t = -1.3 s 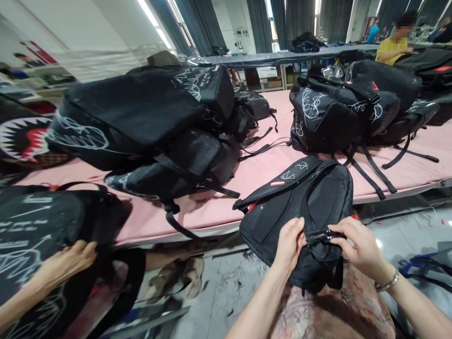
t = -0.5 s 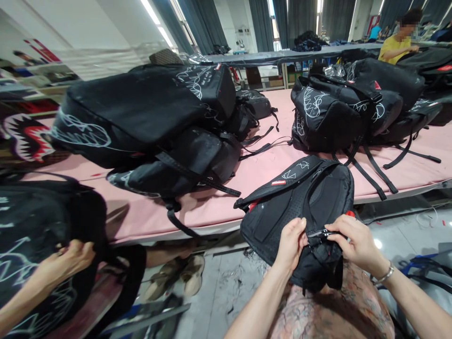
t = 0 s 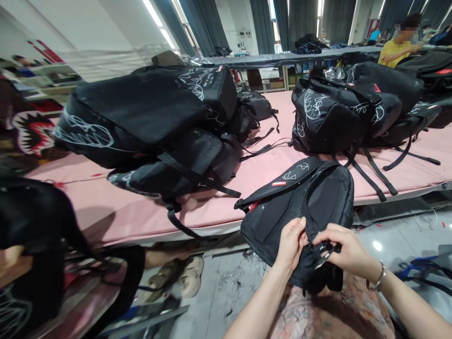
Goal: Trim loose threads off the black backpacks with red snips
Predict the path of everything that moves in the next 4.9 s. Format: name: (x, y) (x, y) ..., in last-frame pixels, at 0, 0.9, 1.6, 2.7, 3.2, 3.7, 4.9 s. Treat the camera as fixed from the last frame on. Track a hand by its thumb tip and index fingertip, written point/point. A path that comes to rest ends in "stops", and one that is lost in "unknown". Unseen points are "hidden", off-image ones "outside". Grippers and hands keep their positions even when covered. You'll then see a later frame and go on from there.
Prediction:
red thread snips: (329, 251) (333, 247) (335, 237) (348, 241) (342, 272) (334, 248) (339, 252)
left hand: (307, 220)/(304, 230) (307, 242)/(312, 233) (306, 230)/(306, 235) (302, 224)/(303, 243) (303, 210)/(301, 222) (304, 225)/(299, 217) (314, 248)/(312, 246)
right hand: (324, 251)/(316, 242) (324, 247)/(324, 248) (327, 241)/(325, 230) (339, 250)/(333, 236) (333, 256)/(327, 246) (316, 244)/(317, 245) (322, 251)/(325, 246)

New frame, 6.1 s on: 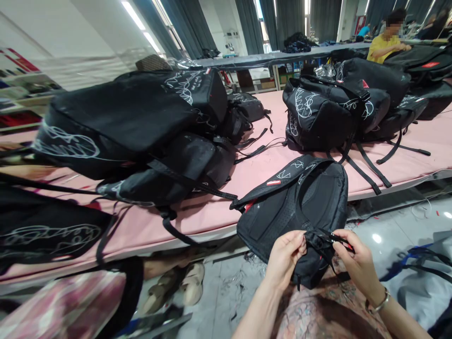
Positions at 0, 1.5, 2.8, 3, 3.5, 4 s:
red thread snips: (342, 242) (337, 243) (321, 240) (321, 241) (317, 240) (317, 239)
left hand: (305, 236)/(310, 238) (314, 252)/(323, 253) (293, 255)/(301, 249) (297, 257)/(303, 246) (297, 257)/(303, 246) (299, 258)/(298, 284)
right hand: (335, 243)/(333, 236) (320, 236)/(324, 236) (312, 245)/(311, 236) (313, 245)/(311, 237) (314, 245)/(313, 240) (303, 242)/(304, 240)

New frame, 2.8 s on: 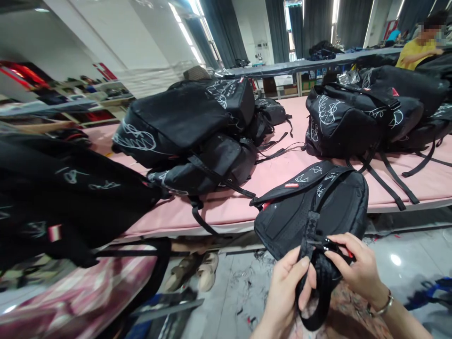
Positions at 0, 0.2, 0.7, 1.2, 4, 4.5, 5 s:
black backpack: (314, 222) (315, 223) (315, 223) (313, 223) (296, 181) (301, 178) (285, 188)
red thread snips: (338, 248) (338, 249) (334, 248) (334, 247) (333, 210) (341, 211) (354, 181)
left hand: (309, 259)/(317, 254) (314, 261)/(320, 252) (313, 261)/(319, 252) (315, 262)/(314, 288) (243, 180)/(225, 160) (229, 150)/(209, 129) (292, 219)/(288, 200)
right hand: (328, 252)/(328, 242) (329, 252)/(328, 243) (330, 252)/(329, 247) (321, 247)/(320, 245) (326, 222)/(319, 214) (327, 225)/(326, 214) (348, 182)/(349, 172)

